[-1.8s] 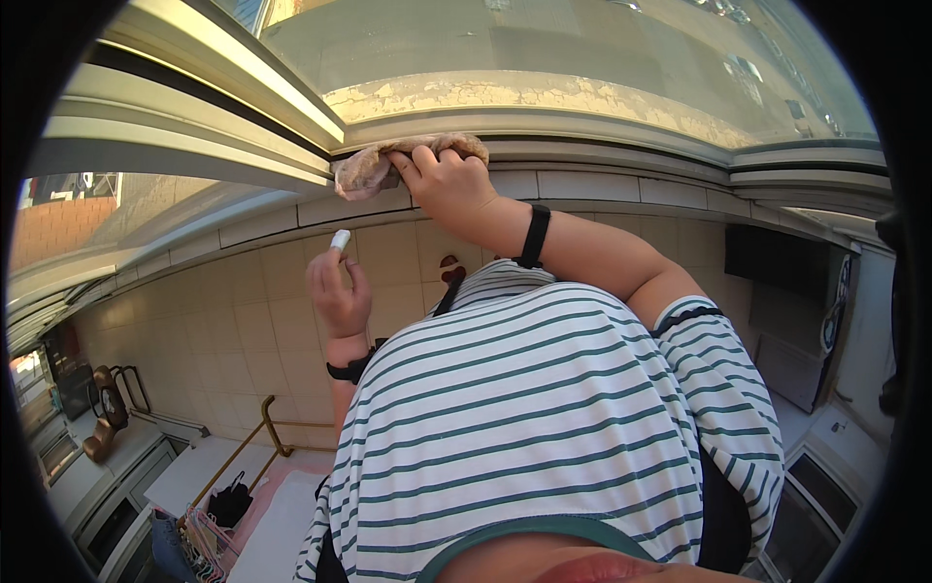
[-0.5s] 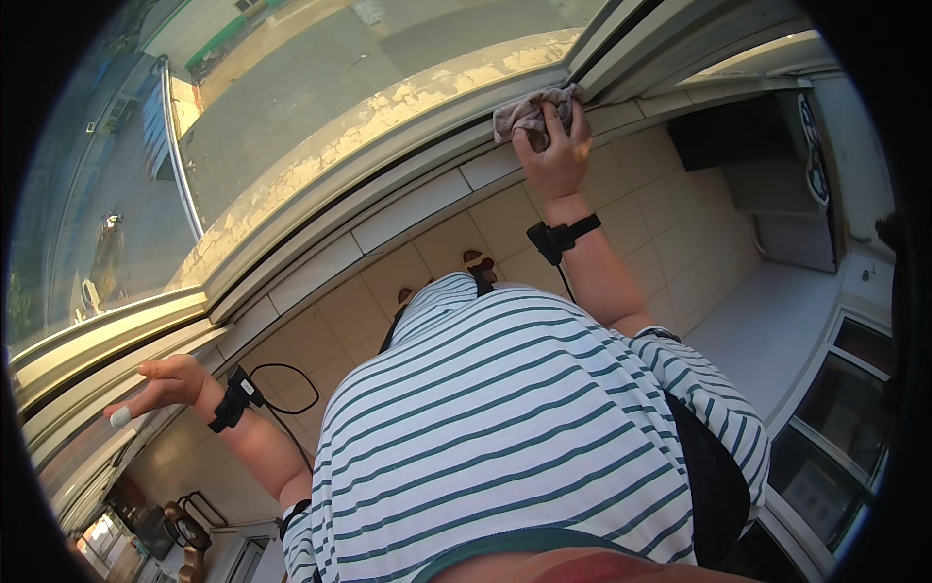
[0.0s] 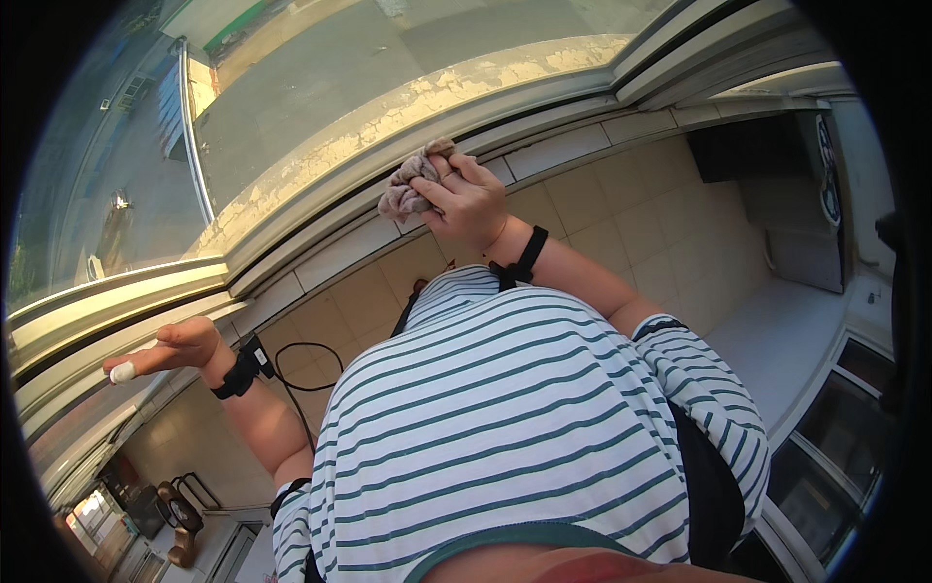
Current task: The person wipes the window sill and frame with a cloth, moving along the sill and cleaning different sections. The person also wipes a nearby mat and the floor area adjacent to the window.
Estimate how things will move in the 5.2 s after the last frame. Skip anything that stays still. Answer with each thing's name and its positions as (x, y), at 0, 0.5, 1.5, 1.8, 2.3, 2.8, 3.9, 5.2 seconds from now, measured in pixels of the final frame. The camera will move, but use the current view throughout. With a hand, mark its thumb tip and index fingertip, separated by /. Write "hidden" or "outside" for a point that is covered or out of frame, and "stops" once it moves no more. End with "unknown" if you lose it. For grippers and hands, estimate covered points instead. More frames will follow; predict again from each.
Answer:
pinkish-beige cleaning cloth: (417, 178) (267, 279) (442, 194) (557, 146) (603, 109) (541, 129) (275, 280) (637, 101)
left hand: (159, 322)/(111, 371) (184, 327)/(114, 348) (166, 306)/(110, 334) (160, 305)/(109, 330) (157, 302)/(108, 330) (157, 302)/(108, 329) (185, 319)/(123, 325) (162, 324)/(113, 362)
right hand: (428, 201)/(416, 178) (285, 301)/(276, 297) (439, 207)/(447, 198) (554, 152)/(565, 144) (598, 114)/(610, 107) (540, 136)/(550, 131) (282, 304)/(270, 290) (630, 90)/(651, 85)

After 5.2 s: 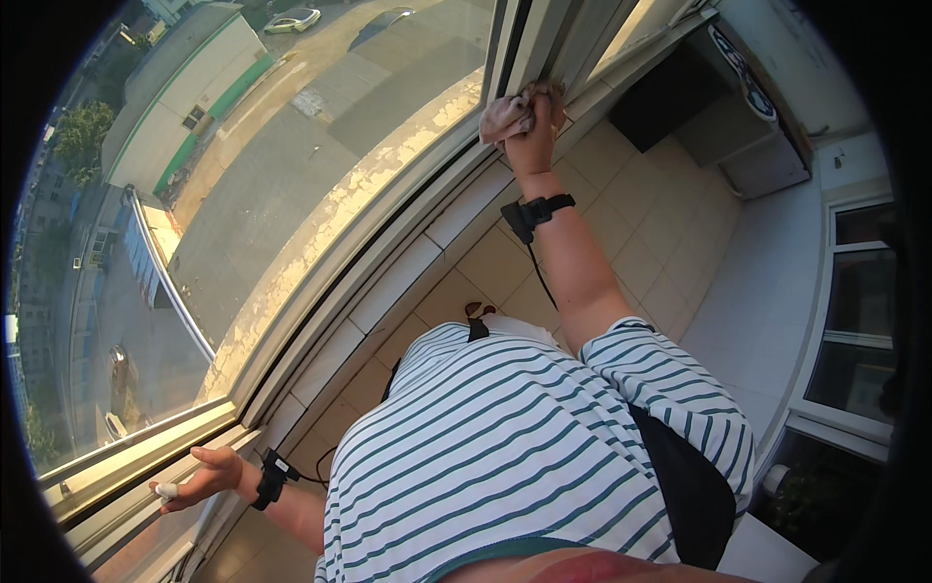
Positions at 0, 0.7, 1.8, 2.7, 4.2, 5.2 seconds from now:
pinkish-beige cleaning cloth: (518, 114) (481, 160) (437, 234) (491, 192) (564, 134) (575, 72)
left hand: (190, 447)/(154, 484) (191, 446)/(154, 485) (194, 446)/(155, 479) (190, 458)/(158, 484) (619, 118)/(640, 85) (598, 72)/(601, 39)
right hand: (509, 108)/(523, 93) (484, 144)/(501, 141) (421, 265)/(430, 242) (482, 216)/(471, 201) (560, 155)/(555, 139) (574, 90)/(570, 81)

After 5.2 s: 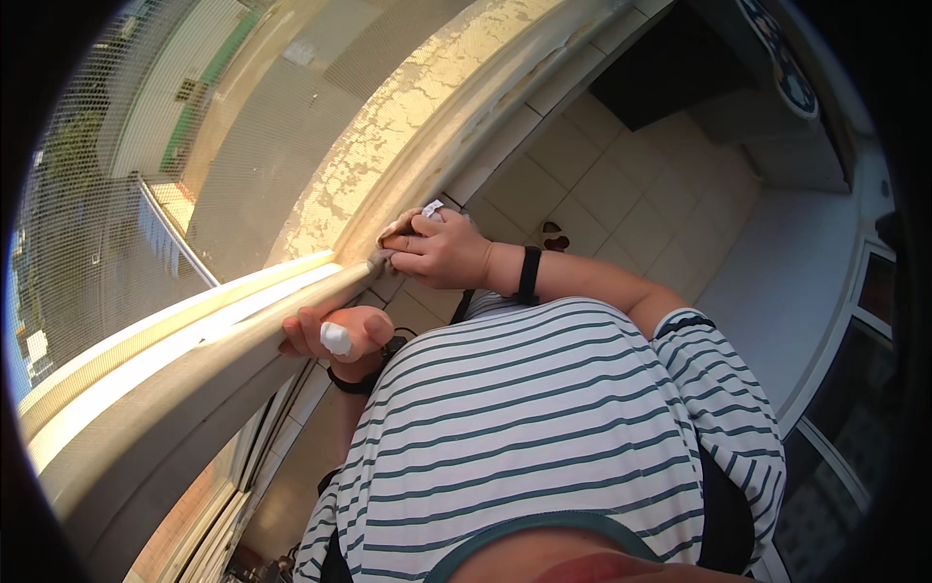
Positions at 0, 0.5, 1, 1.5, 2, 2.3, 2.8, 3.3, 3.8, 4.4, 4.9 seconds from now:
pinkish-beige cleaning cloth: (409, 230) (545, 88) (614, 25) (621, 52) (615, 51) (537, 124) (607, 68) (426, 267) (362, 332) (346, 383) (527, 195)
left hand: (371, 322)/(324, 330) (337, 286)/(270, 302) (321, 282)/(252, 305) (320, 284)/(255, 306) (326, 291)/(257, 316) (321, 293)/(265, 318) (322, 293)/(259, 317) (390, 313)/(348, 281) (413, 460)/(388, 461) (426, 454)/(404, 451) (415, 405)/(399, 394)
right hand: (404, 270)/(393, 264) (541, 107)/(541, 98) (610, 36)/(608, 27) (628, 35)/(629, 28) (614, 49)/(618, 29) (543, 143)/(542, 117) (602, 68)/(608, 53) (427, 288)/(420, 259) (377, 351)/(364, 331) (363, 394)/(347, 388) (530, 192)/(529, 166)

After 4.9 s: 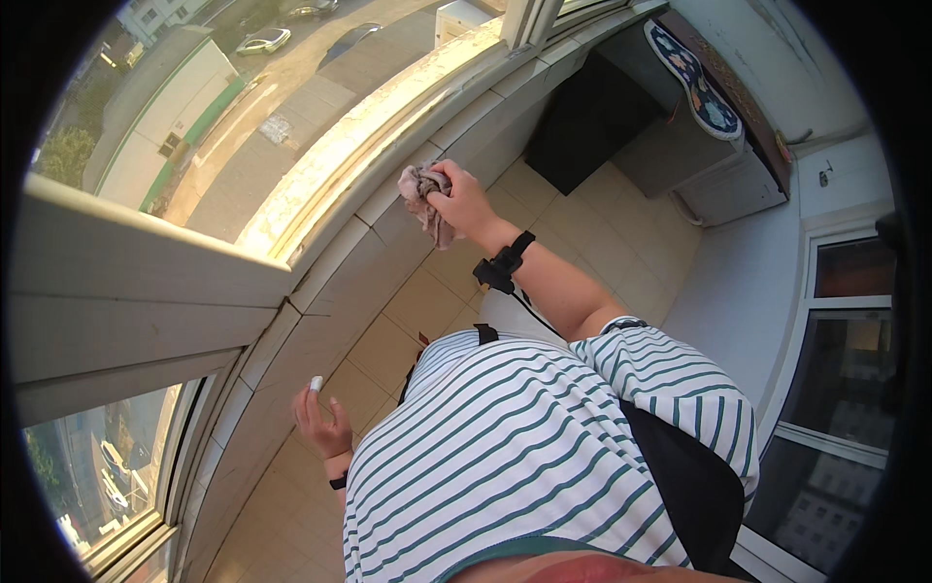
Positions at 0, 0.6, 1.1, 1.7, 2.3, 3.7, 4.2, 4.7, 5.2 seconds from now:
pinkish-beige cleaning cloth: (427, 197) (527, 81) (533, 73) (528, 41) (584, 19) (599, 24) (610, 4) (613, 7) (603, 10)
left hand: (330, 399)/(314, 385) (424, 221)/(417, 195) (445, 167)/(442, 142) (492, 104)/(489, 85) (547, 17)/outside outside outside outside outside
right hand: (429, 193)/(430, 173) (525, 87)/(532, 74) (535, 65)/(540, 64) (526, 44)/(536, 36) (583, 13)/(589, 11) (604, 16)/(602, 12) outside/(619, 3) (609, 5)/(623, 3) (598, 3)/(607, 4)

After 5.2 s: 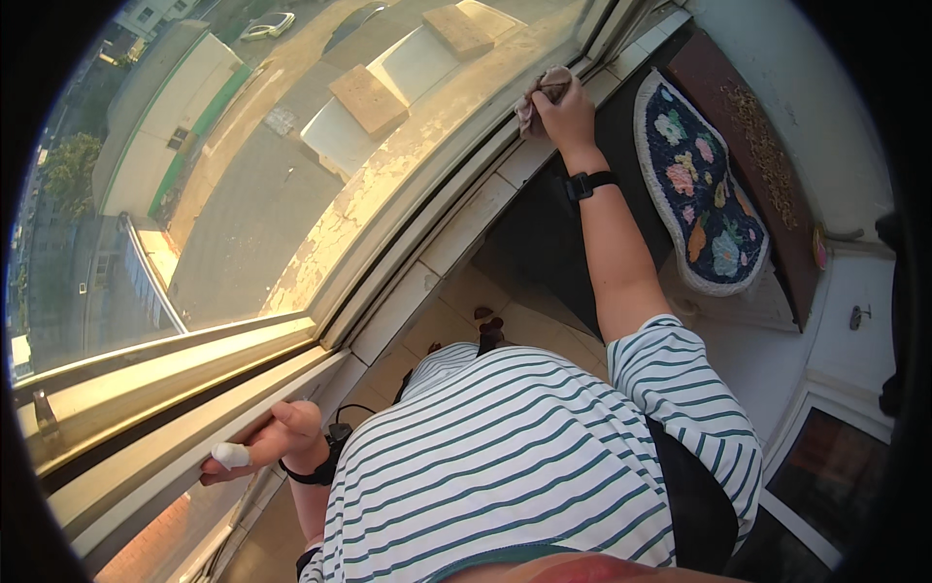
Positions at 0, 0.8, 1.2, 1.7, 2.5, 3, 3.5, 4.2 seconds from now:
pinkish-beige cleaning cloth: (543, 98) (341, 310) (341, 309) (413, 239) (523, 141) (447, 237) (392, 305) (468, 197)
left hand: (274, 404)/(206, 456) (293, 405)/(220, 432) (291, 403)/(214, 428) (290, 395)/(221, 411) (291, 386)/(223, 386) (291, 382)/(218, 379) (264, 378)/(199, 415) (245, 381)/(186, 421)
right hand: (532, 89)/(557, 77) (339, 338)/(346, 313) (333, 331)/(342, 301) (393, 259)/(417, 227) (510, 154)/(528, 123) (447, 249)/(462, 222) (403, 314)/(406, 291) (472, 213)/(480, 189)

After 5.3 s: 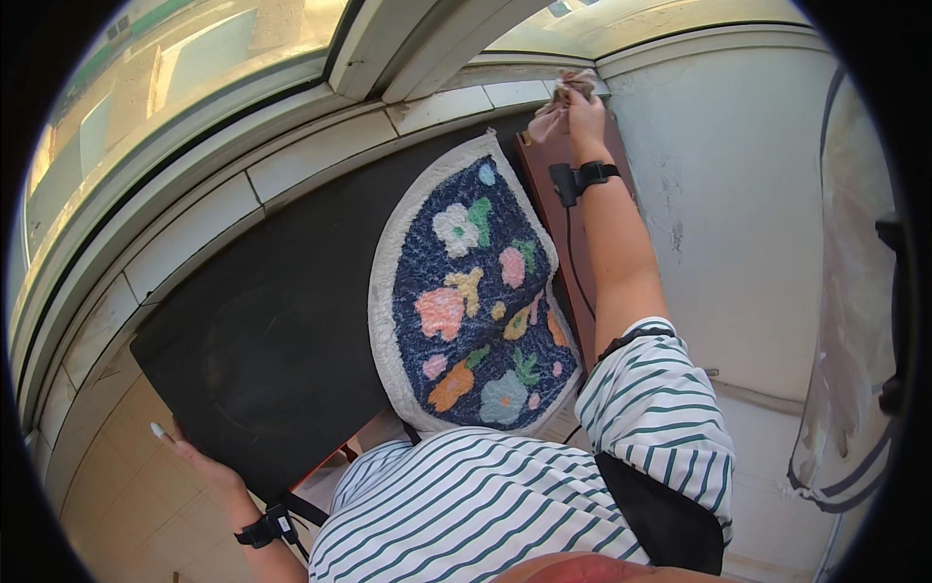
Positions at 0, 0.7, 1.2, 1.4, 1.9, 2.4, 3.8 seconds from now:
pinkish-beige cleaning cloth: (564, 102) (619, 95) (607, 97) (589, 90) (497, 88) (308, 149) (260, 268)
left hand: (176, 441)/(159, 423) (158, 437)/(159, 436) (158, 435)/(167, 432) (161, 429)/(165, 431) (173, 413)/(165, 392) (180, 386)/(177, 367) (185, 387)/(179, 370)
right hand: (567, 85)/(567, 84) (619, 80)/(641, 86) (605, 82)/(617, 86) (585, 78)/(599, 82) (487, 89)/(514, 88) (297, 159)/(323, 127) (237, 270)/(236, 240)

